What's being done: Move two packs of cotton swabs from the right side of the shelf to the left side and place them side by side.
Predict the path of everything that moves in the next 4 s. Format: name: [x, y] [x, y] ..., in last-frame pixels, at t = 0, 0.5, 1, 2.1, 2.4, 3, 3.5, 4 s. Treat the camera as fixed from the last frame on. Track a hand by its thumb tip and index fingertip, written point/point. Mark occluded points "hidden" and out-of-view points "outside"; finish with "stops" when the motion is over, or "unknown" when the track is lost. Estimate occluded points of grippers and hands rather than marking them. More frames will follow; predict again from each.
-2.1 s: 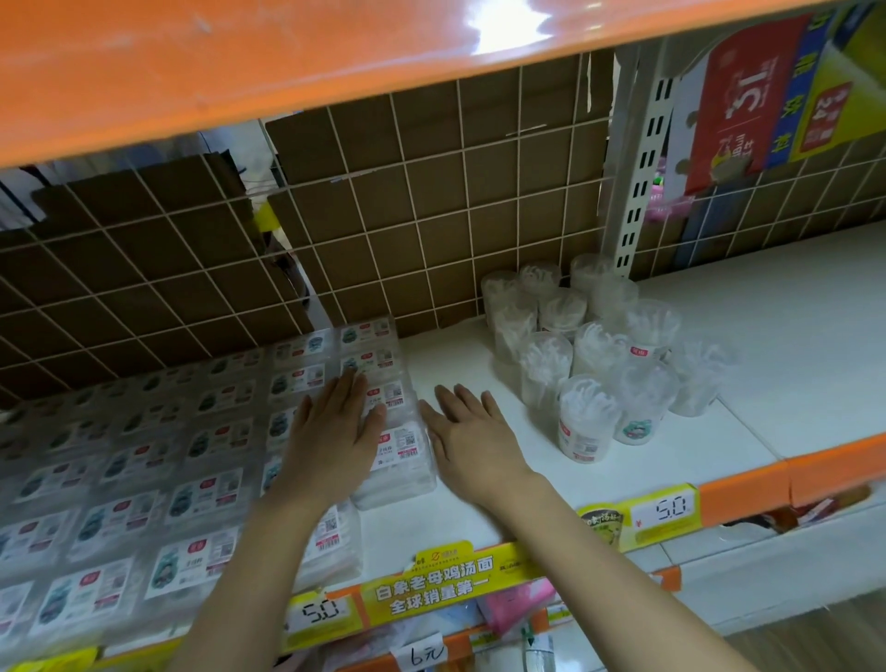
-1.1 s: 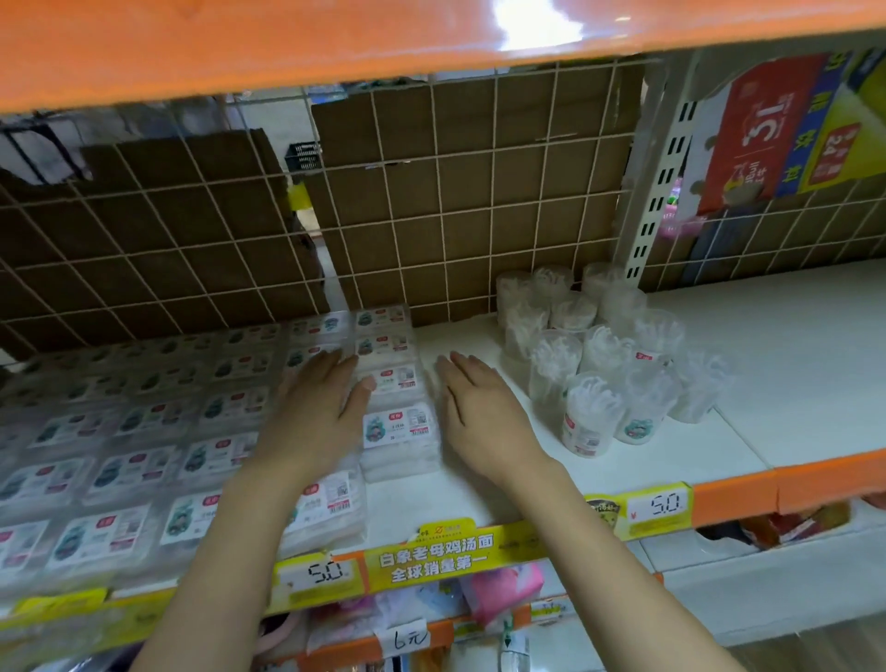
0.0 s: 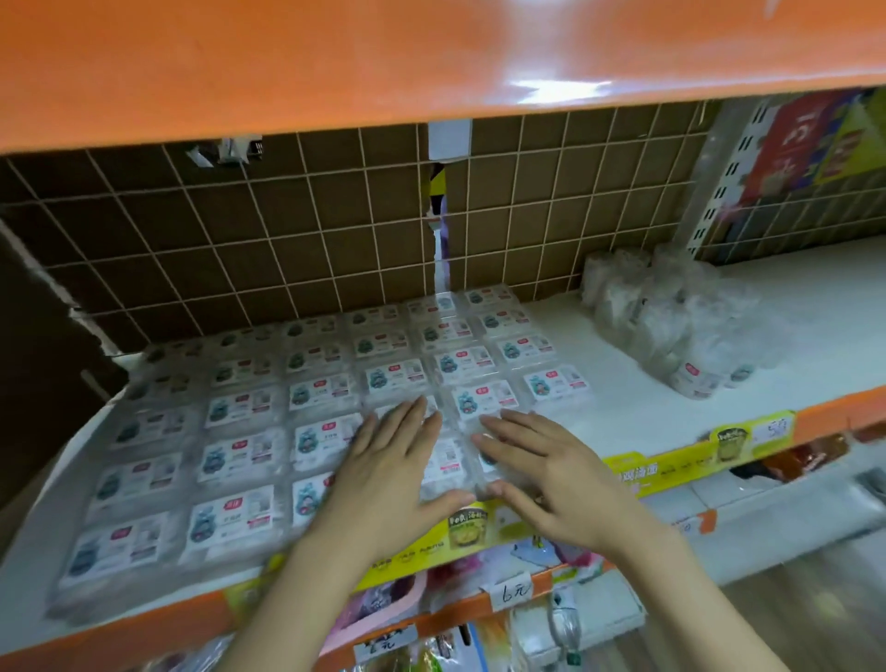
left hand: [470, 499]/[443, 392] [481, 474]/[424, 419] [355, 473]/[305, 405] [116, 440]/[112, 415] [145, 398]/[152, 408] [163, 400]/[146, 386] [146, 364]/[132, 360] [190, 356]/[158, 345]
right hand: [488, 479]/[474, 434] [487, 471]/[470, 430] [433, 453]/[419, 408] [199, 437]/[222, 388] [193, 440]/[224, 391] [175, 444]/[220, 389] [187, 445]/[219, 389] [177, 448]/[222, 387]

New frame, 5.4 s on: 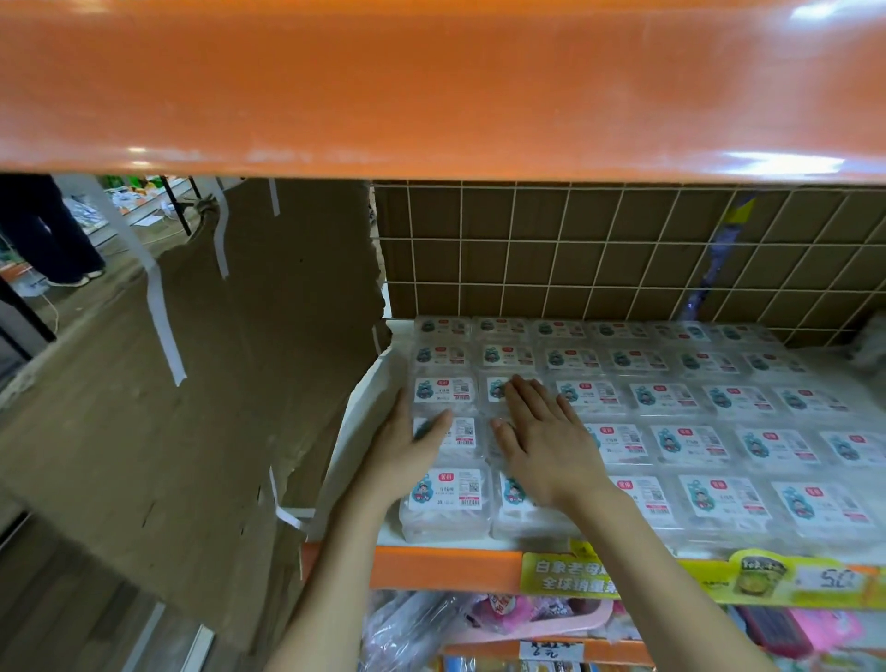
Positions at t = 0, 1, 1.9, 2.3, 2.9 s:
left hand: [450, 415]/[439, 380] [472, 405]/[445, 361] [715, 465]/[631, 439] [689, 465]/[627, 448] [795, 437]/[753, 429]
right hand: [499, 411]/[506, 374] [507, 398]/[512, 370] [760, 541]/[718, 463] [755, 539]/[719, 461] outside/[831, 426]

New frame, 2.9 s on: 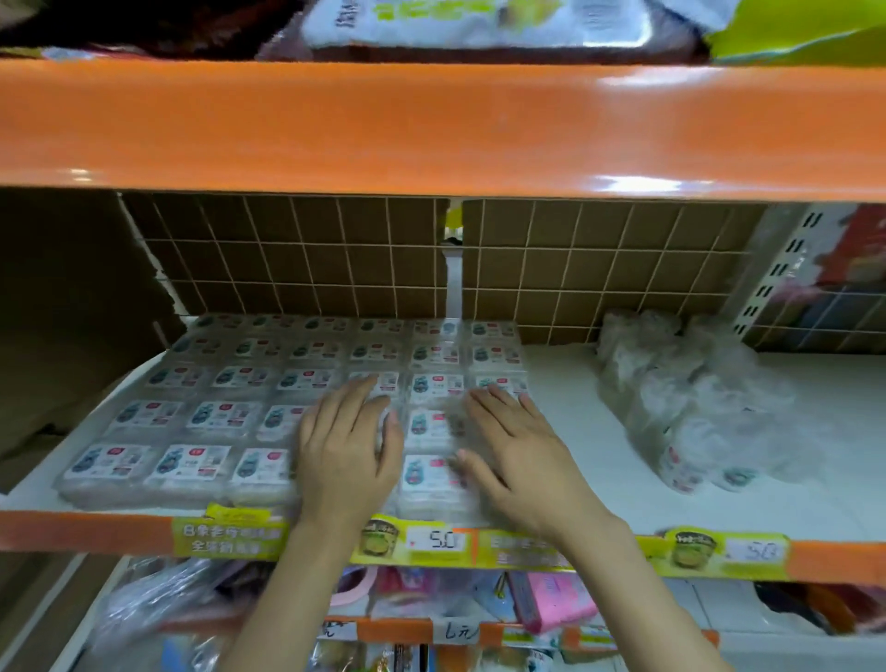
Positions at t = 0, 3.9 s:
left hand: [386, 409]/[384, 405] [651, 305]/[635, 307]
right hand: [458, 442]/[469, 405] [681, 325]/[672, 321]

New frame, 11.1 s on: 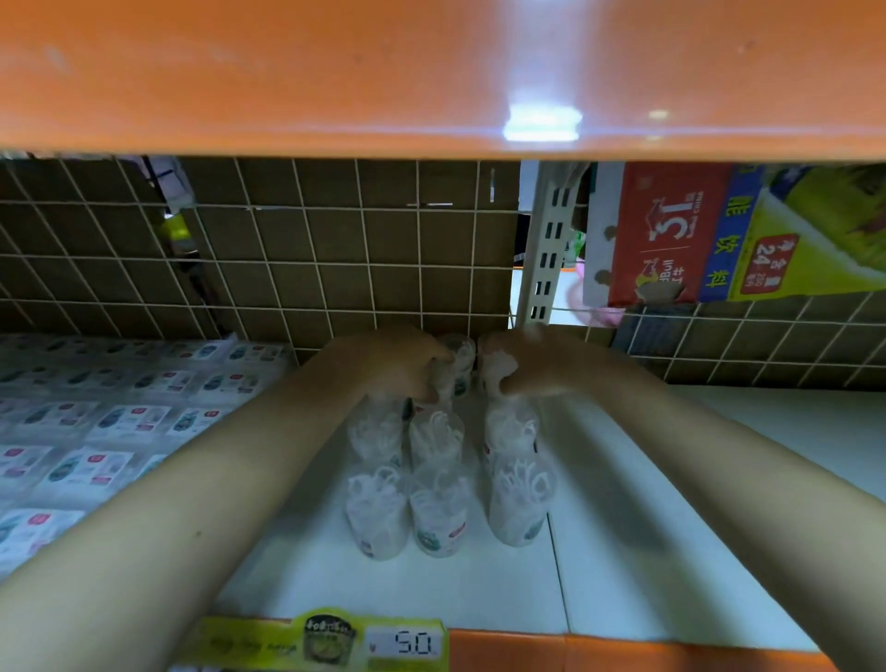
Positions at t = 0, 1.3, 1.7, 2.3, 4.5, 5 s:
clear round tub of swabs: [377, 438] [377, 438] [377, 438] [377, 438] [377, 438] [392, 427]
clear round tub of swabs: [438, 380] [450, 384] [451, 387] [454, 392] [404, 380] [405, 370]
clear round tub of swabs: [497, 374] [496, 380] [494, 382] [498, 384] [447, 382] [444, 370]
right hand: [498, 381]/[479, 346] [497, 397]/[474, 374] [497, 391]/[470, 366] [491, 382]/[473, 365] [452, 379]/[445, 359] [404, 444]/[405, 399]

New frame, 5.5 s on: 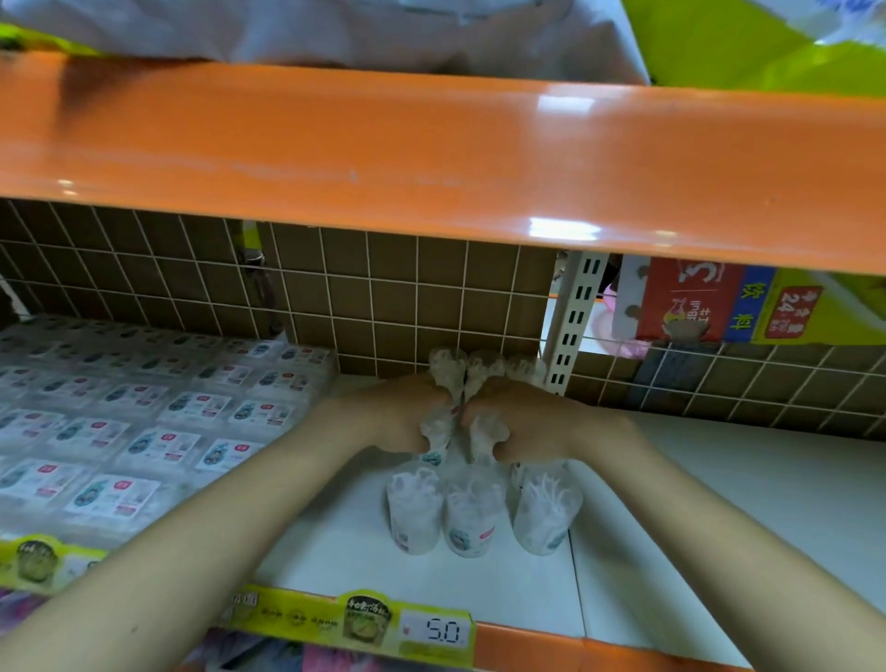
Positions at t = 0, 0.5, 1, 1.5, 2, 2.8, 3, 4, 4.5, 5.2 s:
clear round tub of swabs: [538, 456] [538, 456] [538, 456] [538, 456] [538, 456] [534, 432] [536, 435] [537, 445] [539, 432] [539, 432]
left hand: [431, 440]/[452, 399] [444, 441]/[457, 411] [450, 429]/[450, 403] [436, 425]/[450, 409] [440, 440]/[457, 400] [448, 434]/[454, 403] [466, 446]/[446, 418] [442, 546]/[459, 463] [416, 533]/[442, 471] [433, 518]/[404, 468]
right hand: [491, 447]/[456, 420] [451, 427]/[481, 386] [458, 442]/[475, 388] [466, 446]/[462, 396] [497, 421]/[495, 386] [534, 450]/[515, 400] [519, 438]/[536, 398] [520, 441]/[529, 413] [459, 522]/[448, 470] [483, 501]/[448, 460]

